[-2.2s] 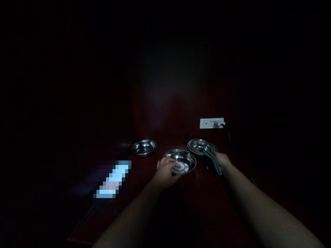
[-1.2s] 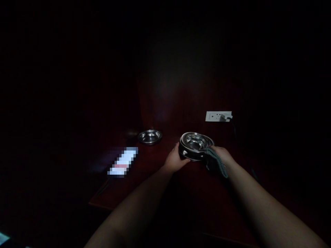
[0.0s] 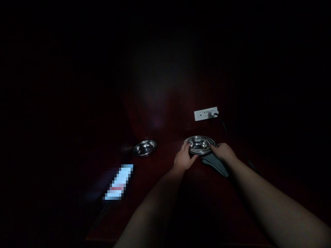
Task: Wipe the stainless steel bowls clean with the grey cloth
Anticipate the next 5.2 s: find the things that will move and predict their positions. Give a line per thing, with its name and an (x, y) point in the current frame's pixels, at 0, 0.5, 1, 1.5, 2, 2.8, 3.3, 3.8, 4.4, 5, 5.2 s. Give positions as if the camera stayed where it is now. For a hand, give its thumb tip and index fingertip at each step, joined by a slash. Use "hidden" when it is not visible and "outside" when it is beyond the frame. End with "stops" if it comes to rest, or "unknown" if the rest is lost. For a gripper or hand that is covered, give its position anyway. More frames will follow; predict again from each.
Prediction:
grey cloth: (215, 164) (215, 164) (215, 164) (215, 164) (215, 164) (215, 164) (202, 178) (200, 179) (199, 175) (198, 174) (202, 173)
stainless steel bowl: (145, 147) (145, 147) (145, 147) (145, 147) (145, 147) (145, 147) (144, 148) (144, 148) (146, 146) (163, 156) (164, 161)
left hand: (197, 156)/(190, 144) (194, 154)/(194, 147) (194, 153)/(194, 149) (195, 154)/(192, 148) (195, 154)/(192, 147) (150, 154)/(148, 153) (149, 155)/(148, 153) (147, 155)/(148, 154) (142, 149)/(143, 146) (154, 170)/(157, 170) (156, 177)/(159, 177)
right hand: (207, 146)/(212, 152) (209, 145)/(213, 151) (209, 144)/(213, 152) (211, 143)/(212, 148) (212, 144)/(212, 149) (190, 157)/(195, 159) (197, 186)/(192, 173) (203, 193)/(188, 169) (198, 180)/(189, 164) (209, 180)/(195, 171) (223, 190)/(200, 167)

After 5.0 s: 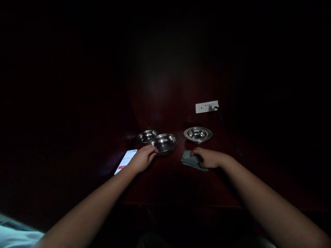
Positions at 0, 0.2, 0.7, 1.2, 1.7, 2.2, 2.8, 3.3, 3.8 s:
grey cloth: (193, 161) (197, 160) (205, 154) (222, 146) (212, 155) (195, 132) (186, 160) (183, 163) (187, 165)
stainless steel bowl: (164, 143) (165, 148) (171, 158) (173, 160) (174, 158) (184, 149) (183, 147) stops
left hand: (156, 154)/(158, 154) (157, 159)/(160, 159) (163, 166)/(166, 166) (163, 174)/(166, 165) (169, 164)/(166, 166) (172, 155)/(174, 154) (173, 150)/(174, 150) stops
right hand: (202, 165)/(191, 157) (212, 173)/(196, 155) (212, 162)/(209, 161) (224, 140)/(225, 144) (209, 147)/(208, 152) (201, 144)/(194, 136) (183, 165)/(179, 160) (179, 163)/(176, 161) (181, 162)/(179, 159)

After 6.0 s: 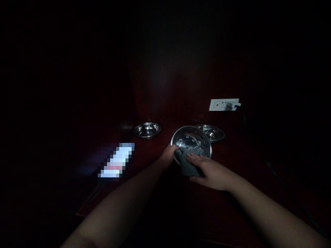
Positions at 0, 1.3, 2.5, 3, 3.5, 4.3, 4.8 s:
grey cloth: (191, 162) (200, 169) (195, 158) (197, 152) (196, 154) (197, 155) (198, 155)
stainless steel bowl: hidden (198, 153) (192, 143) (195, 139) (195, 139) (192, 139) (193, 141)
right hand: (191, 180)/(185, 157) (194, 161)/(194, 170) (193, 170)/(185, 158) (193, 166)/(184, 151) (191, 168)/(182, 155) (196, 163)/(186, 155) (198, 163)/(189, 155)

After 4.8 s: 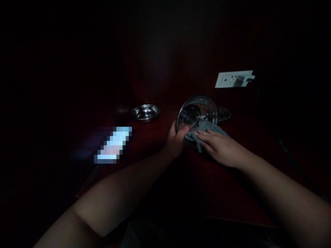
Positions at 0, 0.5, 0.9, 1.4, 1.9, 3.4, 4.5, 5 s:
grey cloth: (202, 135) (198, 136) (201, 130) (197, 137) (195, 143) (197, 146) stops
stainless steel bowl: (197, 119) (200, 116) (210, 127) (206, 127) (201, 127) (200, 132) (205, 133) (205, 134)
left hand: (189, 128)/(188, 122) (194, 132)/(196, 127) (199, 134)/(202, 124) (193, 130)/(200, 130) (186, 128)/(192, 127) (188, 129)/(191, 129) (192, 130)/(194, 131) (192, 130)/(194, 131)
right hand: (201, 143)/(191, 135) (199, 146)/(185, 136) (200, 141)/(189, 133) (199, 145)/(188, 143) (198, 145)/(199, 155) (198, 147)/(199, 154) (201, 145)/(200, 153) (199, 146)/(197, 150)

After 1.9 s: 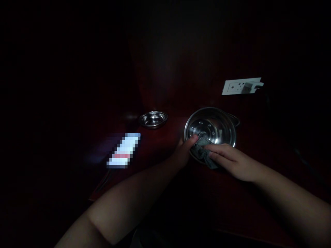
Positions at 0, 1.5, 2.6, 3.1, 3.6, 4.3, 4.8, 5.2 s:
grey cloth: (205, 152) (206, 154) (208, 153) (207, 153) (208, 141) (206, 144) (204, 152) (209, 144)
stainless steel bowl: (210, 135) (209, 139) (214, 141) (214, 142) (212, 139) (212, 139) (211, 137) (216, 141)
right hand: (207, 154)/(209, 163) (207, 156)/(209, 163) (211, 153)/(210, 161) (208, 154)/(206, 159) (210, 147)/(200, 145) (207, 151)/(201, 151) (206, 157)/(197, 149) (206, 158)/(195, 142)

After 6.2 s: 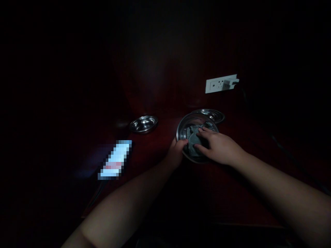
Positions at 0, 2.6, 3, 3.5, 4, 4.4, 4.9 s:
grey cloth: (199, 139) (194, 148) (193, 141) (196, 137) (192, 149) stops
stainless steel bowl: (198, 137) hidden (197, 132) (194, 131) (194, 131) (195, 130) (200, 134)
right hand: (196, 146)/(195, 135) (196, 155)/(183, 145) (202, 151)/(185, 138) (202, 146)/(193, 139) (200, 154)/(188, 152) (198, 155)/(183, 147) (200, 153)/(184, 145)

